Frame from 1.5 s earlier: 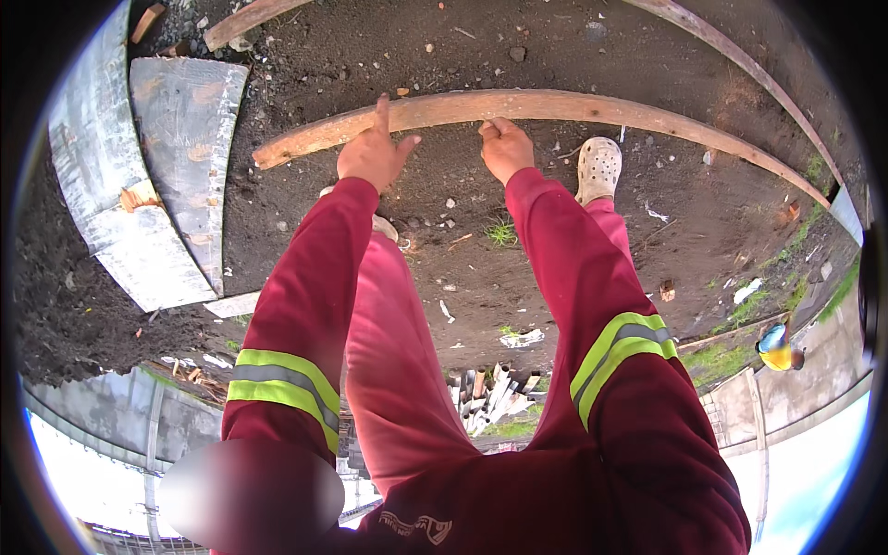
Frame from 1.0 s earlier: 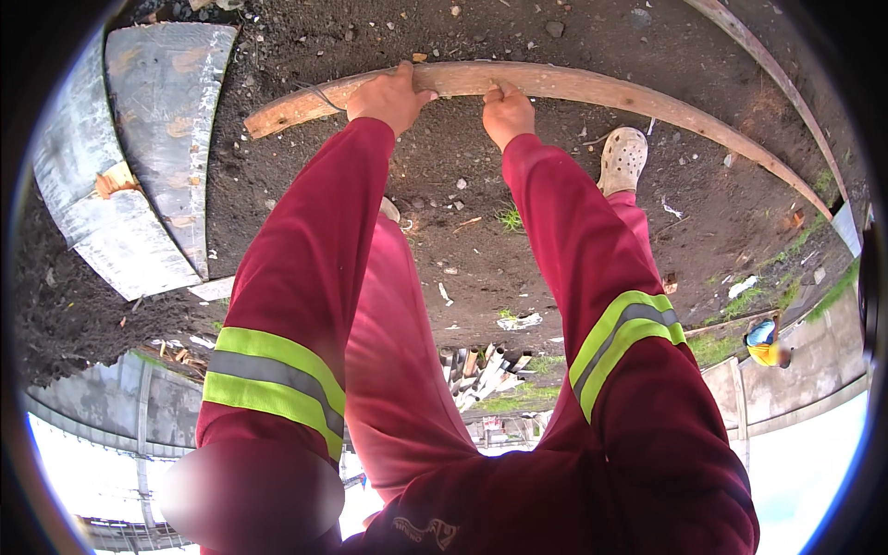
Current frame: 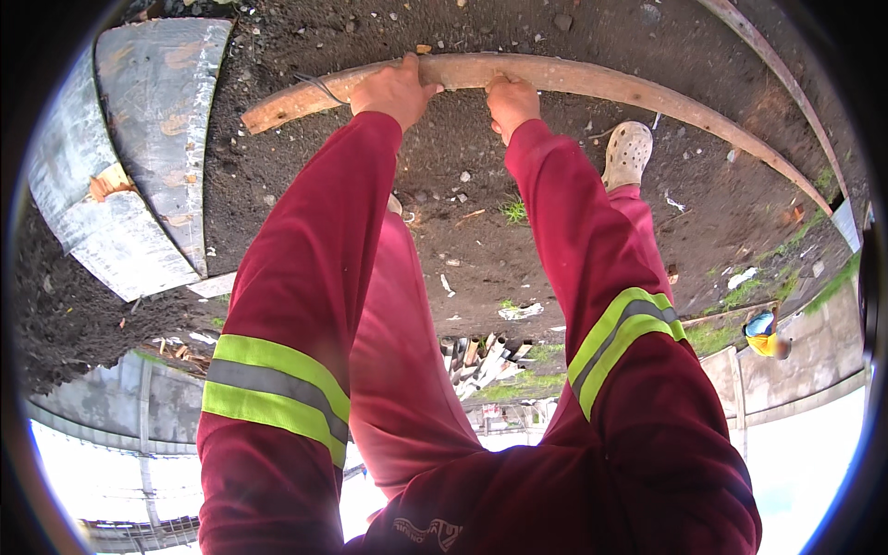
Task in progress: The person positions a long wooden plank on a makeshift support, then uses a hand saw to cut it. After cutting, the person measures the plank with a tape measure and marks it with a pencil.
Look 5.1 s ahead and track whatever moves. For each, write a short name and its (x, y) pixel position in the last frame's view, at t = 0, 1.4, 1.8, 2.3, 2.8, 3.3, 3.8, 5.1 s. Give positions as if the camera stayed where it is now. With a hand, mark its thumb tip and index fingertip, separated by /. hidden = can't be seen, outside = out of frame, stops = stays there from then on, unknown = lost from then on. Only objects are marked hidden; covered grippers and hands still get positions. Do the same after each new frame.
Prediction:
green tape measure: hidden hidden hidden hidden hidden (345, 287) (272, 365) (236, 355)
left hand: (439, 85)/(407, 59) (434, 86)/(403, 64) (433, 84)/(402, 64) (431, 84)/(400, 62) (432, 87)/(401, 61) (364, 256)/(355, 235) (274, 346)/(266, 321) (250, 347)/(239, 323)
right hand: (496, 75)/(486, 85) (441, 176)/(450, 176) (495, 98)/(497, 103) (492, 73)/(494, 75) (496, 215)/(502, 218) (601, 203)/(603, 202) (598, 381)/(605, 373) (549, 380)/(541, 379)

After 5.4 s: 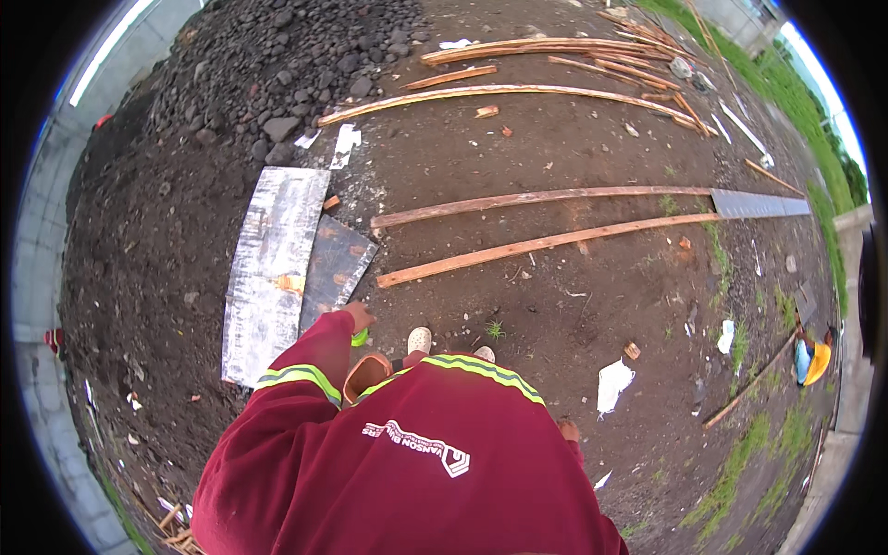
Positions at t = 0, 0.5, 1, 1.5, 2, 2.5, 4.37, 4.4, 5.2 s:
green tape measure: (359, 336) (311, 413) (309, 330) (351, 307) (376, 276) (416, 256) hidden hidden (654, 163)
left hand: (376, 320)/(366, 316) (313, 397)/(309, 397) (320, 315)/(316, 308) (367, 298)/(366, 293) (396, 269)/(391, 265) (439, 248)/(423, 245) (473, 177)/(464, 176) (471, 177)/(462, 176) (569, 212)/(560, 214)
right hand: (551, 422)/(549, 422) (566, 372)/(561, 373) (524, 423)/(519, 427) (506, 462)/(501, 460) (534, 464)/(531, 458) (547, 452)/(546, 446) (569, 405)/(569, 407) (562, 406)/(562, 408) (624, 412)/(617, 416)

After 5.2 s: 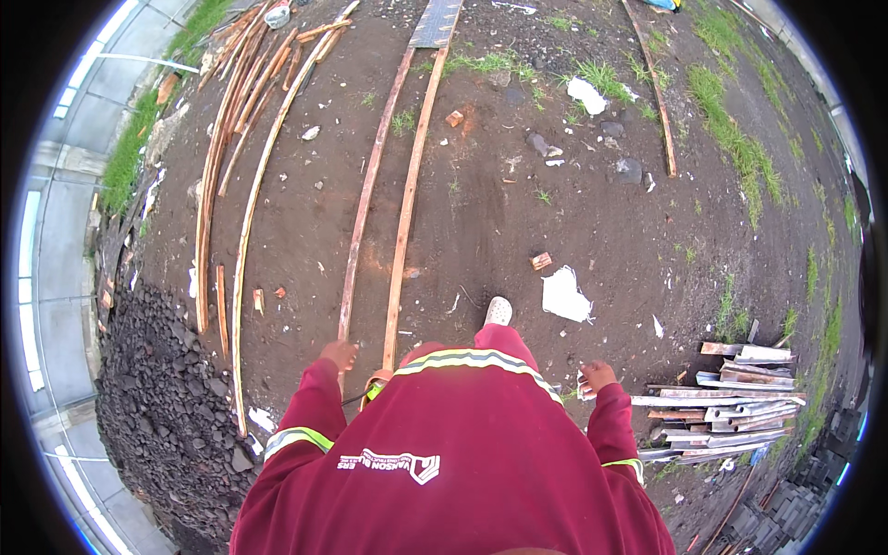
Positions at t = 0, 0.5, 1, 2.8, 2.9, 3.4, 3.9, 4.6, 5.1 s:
left hand: (356, 346)/(356, 354) (361, 314)/(358, 318) (326, 186)/(326, 196) (286, 68)/(284, 71) (288, 67)/(287, 70) outside/(319, 6) outside/(313, 1) outside outside
right hand: (581, 366)/(580, 371) (581, 246)/(580, 248) (567, 207)/(566, 212) (450, 26)/(451, 31) (446, 6)/(448, 11) outside outside outside outside

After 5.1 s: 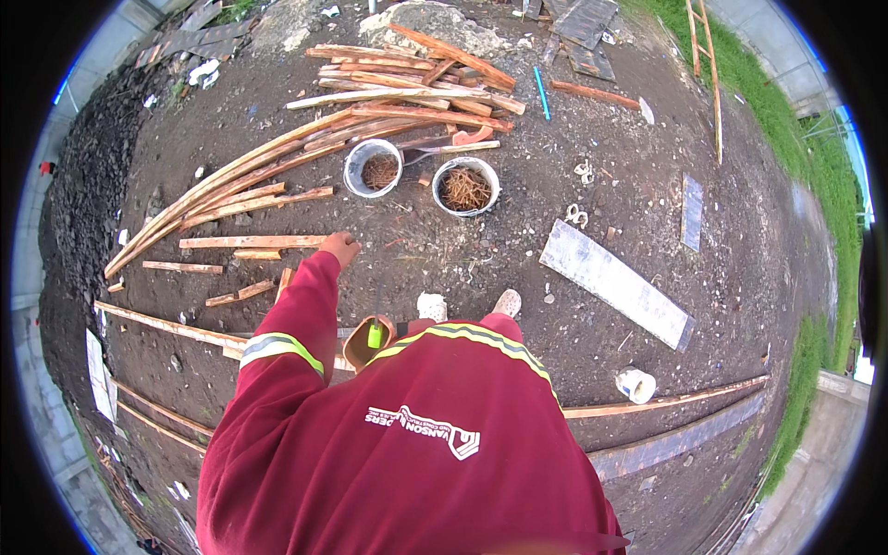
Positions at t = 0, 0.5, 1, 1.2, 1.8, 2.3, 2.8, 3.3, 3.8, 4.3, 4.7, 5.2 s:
hand saw with orange handle: (458, 139) (458, 139) (458, 139) (458, 139) (447, 148) (460, 154) (475, 137) (536, 125) (477, 123) (455, 145) (435, 167) (376, 252)
left hand: (358, 249)/(350, 250) (371, 354)/(369, 356) (390, 271)/(391, 282) (401, 250)/(401, 260) (522, 205)/(523, 212) (562, 217)/(550, 233) (533, 228)/(532, 242) (494, 303)/(496, 315) (549, 334)/(553, 346) (570, 361)/(575, 366) (548, 398)/(554, 398) (467, 443)/(465, 440)
right hand: (538, 406)/(534, 408) (606, 225)/(606, 227) (545, 164)/(548, 164) (525, 149)/(528, 147) (483, 141)/(480, 137) (494, 146)/(490, 146) (518, 135)/(515, 131) (541, 130)/(541, 126) (499, 125)/(500, 121) (500, 143)/(503, 143) (456, 170)/(458, 165) (395, 248)/(395, 239)

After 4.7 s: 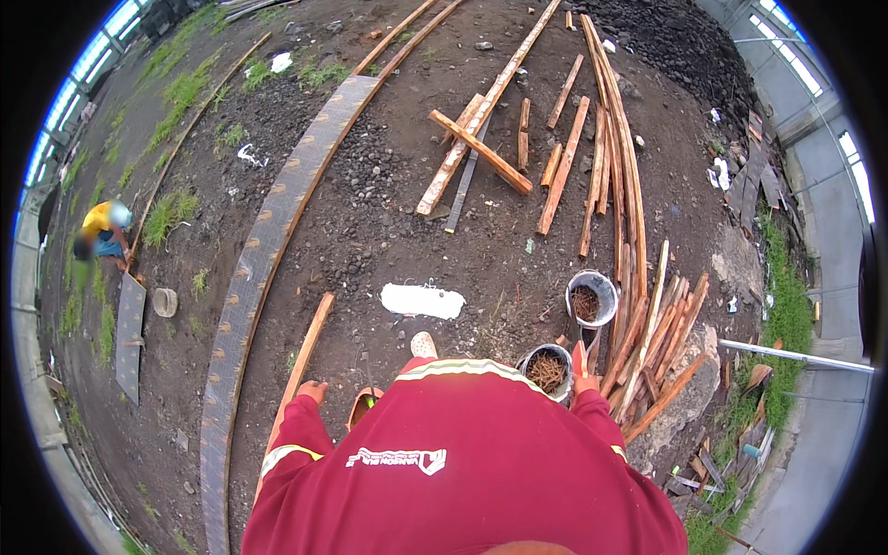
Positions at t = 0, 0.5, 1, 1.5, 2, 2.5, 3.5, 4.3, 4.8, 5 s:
hand saw with orange handle: (580, 354) (531, 275) (376, 103) (321, 114) (251, 129) (218, 169) (283, 83) (346, 7) (356, 14) (368, 7)
short wooden beam with attached block: (481, 151) (481, 151) (481, 151) (481, 151) (481, 151) (481, 151) (525, 118) (523, 70) (531, 22) (530, 13)
left hand: (323, 382)/(319, 388) (321, 287)/(323, 286) (352, 163)/(357, 169) (337, 115)/(351, 123) (270, 127)/(275, 136) (232, 183)/(227, 200) (296, 90)/(290, 99) (359, 10)/(352, 16) (372, 13)/(359, 20) (384, 7)/(372, 12)
right hand: (571, 372)/(573, 375) (530, 294)/(536, 297) (416, 132)/(421, 127) (353, 115)/(362, 110) (428, 105)/(433, 123) (451, 139)/(448, 163) (519, 129)/(515, 138) (514, 74)/(521, 91) (535, 24)/(542, 33) (535, 14)/(541, 22)

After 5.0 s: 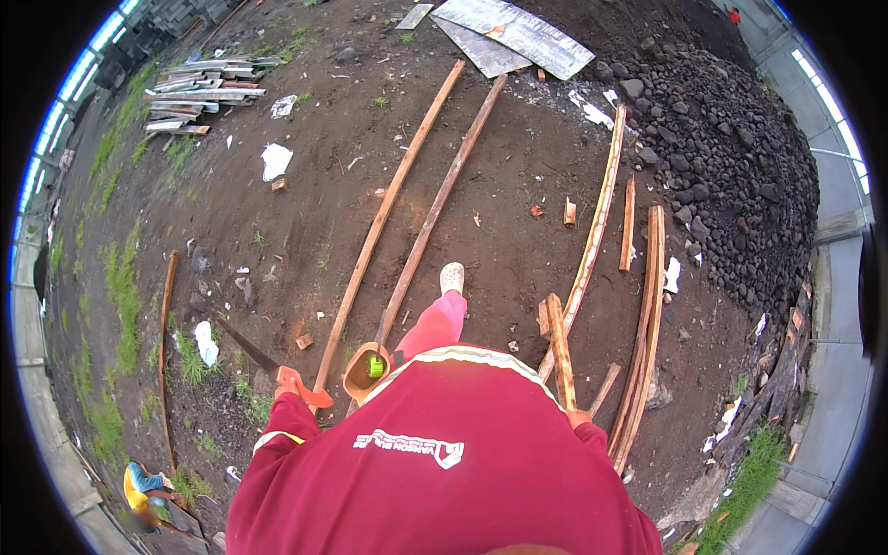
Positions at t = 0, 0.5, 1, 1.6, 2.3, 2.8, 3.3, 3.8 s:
hand saw with orange handle: (271, 366) (298, 168) (318, 181) (357, 124) (375, 130) stops
short wooden beam with attached block: (561, 352) (573, 262) (577, 159) (556, 118) (583, 159) (554, 166) (493, 156) (495, 155)
long light-brown wooden plank: (383, 211) (383, 211) (383, 211) (383, 211) (407, 179) (422, 132) (422, 132) (410, 142)
long grey-brown wooden plank: (430, 222) (430, 222) (430, 222) (430, 222) (430, 222) (472, 152) stops
left hand: (293, 373)/(282, 385) (323, 176)/(318, 187) (350, 168)/(353, 179) (378, 113)/(381, 121) (433, 134)/(418, 138) (475, 162)/(461, 159) (469, 155)/(452, 150) (413, 148)/(399, 145)
right hand: (559, 414)/(564, 417) (589, 328)/(592, 336) (617, 191)/(623, 195) (601, 134)/(605, 137) (636, 157)/(644, 154) (615, 160)/(620, 160) (550, 158)/(555, 157) (551, 156)/(555, 152)

